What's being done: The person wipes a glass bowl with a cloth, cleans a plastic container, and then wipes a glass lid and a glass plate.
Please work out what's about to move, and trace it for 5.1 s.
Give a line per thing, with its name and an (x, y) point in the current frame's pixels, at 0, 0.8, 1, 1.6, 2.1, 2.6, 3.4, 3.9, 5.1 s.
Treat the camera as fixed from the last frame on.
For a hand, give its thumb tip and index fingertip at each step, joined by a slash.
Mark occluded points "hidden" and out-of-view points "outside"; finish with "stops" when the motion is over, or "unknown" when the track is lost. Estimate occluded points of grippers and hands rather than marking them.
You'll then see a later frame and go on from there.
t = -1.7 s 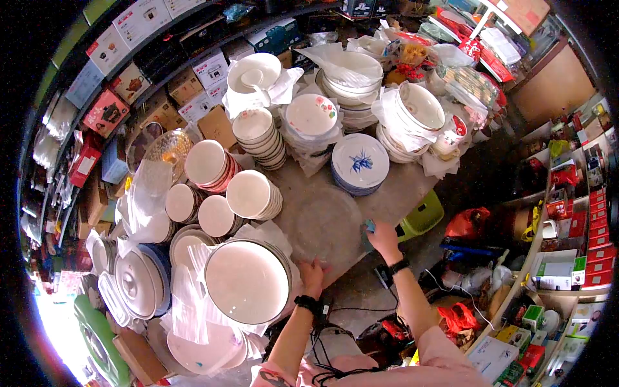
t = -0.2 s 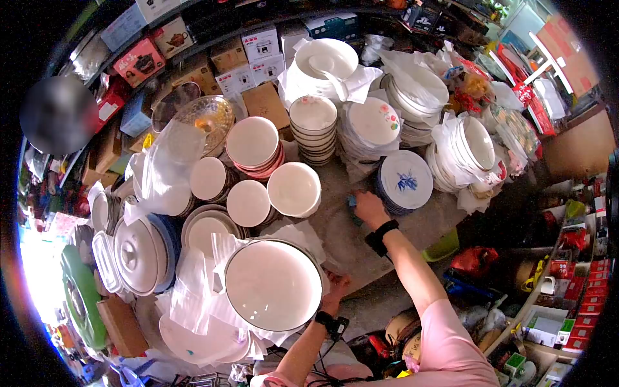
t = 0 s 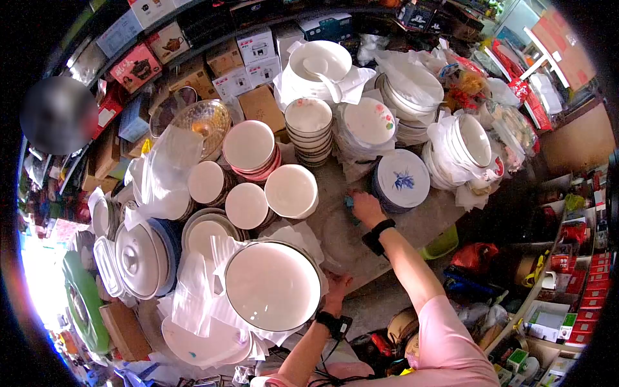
blue cleaning cloth: (349, 201) (374, 316) (333, 370) outside outside outside outside outside outside
left hand: (350, 274)/(335, 264) (349, 323)/(367, 315) (285, 369)/(315, 355) outside/(130, 385) outside (117, 386)/(114, 383) (104, 384)/(103, 384) outside (119, 377)/(118, 374)
right hand: (356, 204)/(353, 192) (381, 329)/(392, 303) (348, 374)/(356, 357) outside outside outside outside outside outside

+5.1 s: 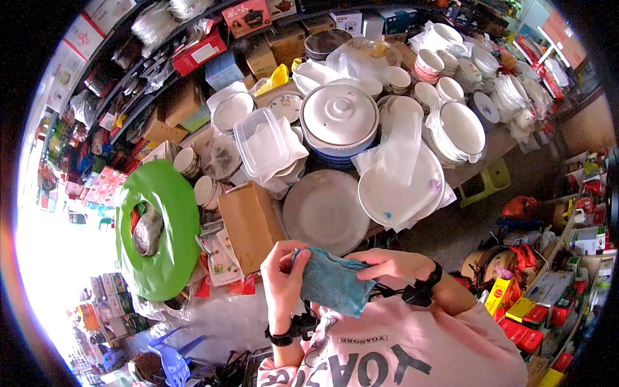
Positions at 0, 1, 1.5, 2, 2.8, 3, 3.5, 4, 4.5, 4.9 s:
blue cleaning cloth: (333, 282) (253, 347) (244, 373) (244, 361) (244, 358) (242, 357) (242, 353) (243, 345) (276, 304) (361, 259)
left hand: (305, 247)/(302, 245) (216, 340)/(212, 340) (220, 375)/(213, 376) (218, 357)/(206, 348) (239, 363)/(235, 359) (213, 383)/(223, 379) (246, 356)/(230, 356) (214, 377)/(215, 372) (220, 345)/(219, 340) (307, 259)/(301, 246)
right hand: (354, 276)/(335, 267) (274, 336)/(250, 328) (258, 345)/(240, 345) (263, 365)/(243, 354) (248, 364)/(235, 355) (247, 359)/(236, 349) (252, 355)/(233, 346) (251, 346)/(235, 335) (287, 296)/(284, 291) (354, 240)/(360, 231)

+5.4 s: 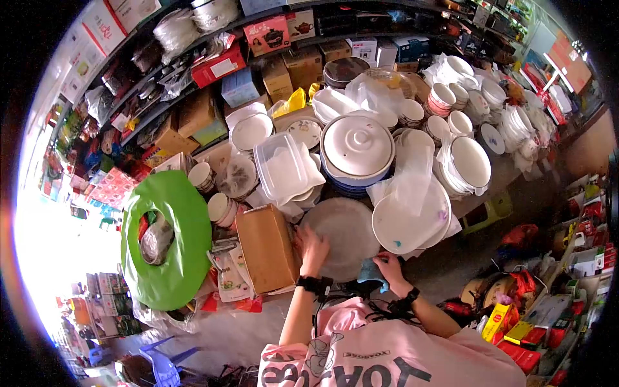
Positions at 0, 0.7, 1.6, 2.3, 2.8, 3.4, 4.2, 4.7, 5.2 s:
blue cleaning cloth: (371, 274) (369, 275) (365, 271) (374, 273) (366, 280) (323, 270) (327, 278) (386, 289) (391, 292)
clear glass plate: (339, 238) (339, 238) (337, 237) (340, 243) (320, 250) (268, 256) stops
left hand: (324, 236)/(306, 222) (319, 231)/(296, 219) (316, 230)/(294, 219) (323, 233)/(302, 215) (280, 254)/(274, 243) (215, 279)/(221, 260) (220, 279)/(225, 264) stops
right hand: (374, 257)/(379, 253) (372, 256)/(376, 255) (370, 252)/(370, 250) (373, 255)/(370, 255) (361, 260)/(356, 258) (312, 248)/(310, 247) (328, 271)/(327, 268) (392, 281)/(380, 280) (398, 284)/(386, 281)

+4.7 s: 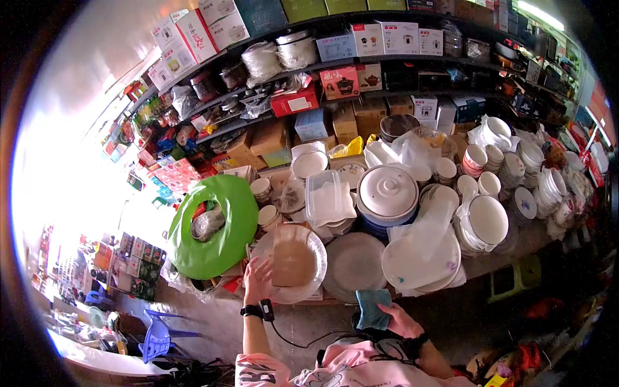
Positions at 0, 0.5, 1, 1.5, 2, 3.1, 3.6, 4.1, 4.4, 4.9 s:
blue cleaning cloth: (373, 309) (379, 316) (347, 272) (299, 240) (316, 235) (260, 261) (264, 270) (273, 281) (290, 277) (303, 256)
left hand: (250, 261)/(257, 254) (249, 260)/(257, 254) (247, 258)/(258, 253) (251, 243)/(263, 240) (252, 244)/(266, 240) (252, 243)/(265, 238) (260, 244)/(265, 236) stops
right hand: (380, 302)/(371, 301) (387, 309)/(378, 306) (355, 268)/(356, 263) (299, 238)/(306, 242) (307, 242)/(313, 248) (249, 265)/(254, 257) (251, 277)/(256, 264) (261, 294)/(267, 280) (275, 286)/(285, 273) (290, 265)/(298, 250)

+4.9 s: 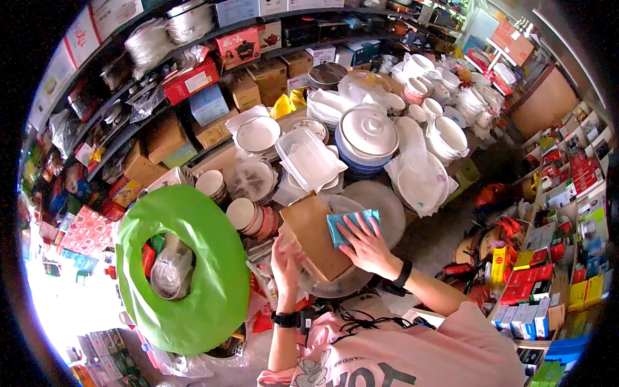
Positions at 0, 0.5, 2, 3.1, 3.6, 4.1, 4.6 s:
blue cleaning cloth: (352, 226) (331, 208) (352, 255) (313, 243) (332, 270) (358, 247) (359, 248)
right hand: (342, 246)/(341, 224) (313, 226)/(316, 200) (352, 273)/(344, 254) (304, 266)/(296, 247) (340, 292)/(327, 278) (364, 261)/(357, 251) (407, 220)/(406, 202)

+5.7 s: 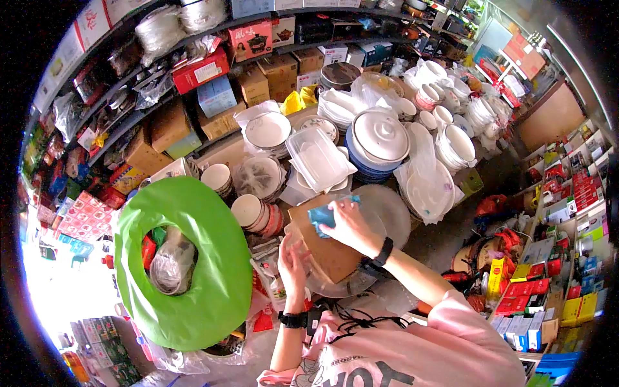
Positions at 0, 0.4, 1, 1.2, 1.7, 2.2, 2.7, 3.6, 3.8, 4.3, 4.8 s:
blue cleaning cloth: (331, 215) (306, 223) (314, 247) stops
clear glass plate: (337, 245) (338, 245) (340, 245) (339, 245) (339, 244) (339, 244) (339, 244) (335, 244) (336, 244) (335, 245) (429, 239)
left hand: (293, 244)/(289, 232) (278, 243)/(288, 232) (282, 242)/(292, 232) (283, 241)/(292, 231) (283, 242)/(294, 233) (284, 241)/(294, 233) (287, 242)/(292, 233) (293, 243)/(299, 233) (295, 243)/(300, 232) (293, 243)/(298, 235) (443, 298)/(445, 278)
right hand: (321, 224)/(332, 206) (297, 240)/(302, 217) (311, 271)/(306, 256) (316, 264)/(316, 254) (351, 282)/(366, 264) (389, 309)/(406, 294) (446, 257)/(464, 257) (496, 283)/(516, 285) (497, 278)/(516, 276) (490, 283)/(515, 277) (464, 295)/(489, 287)

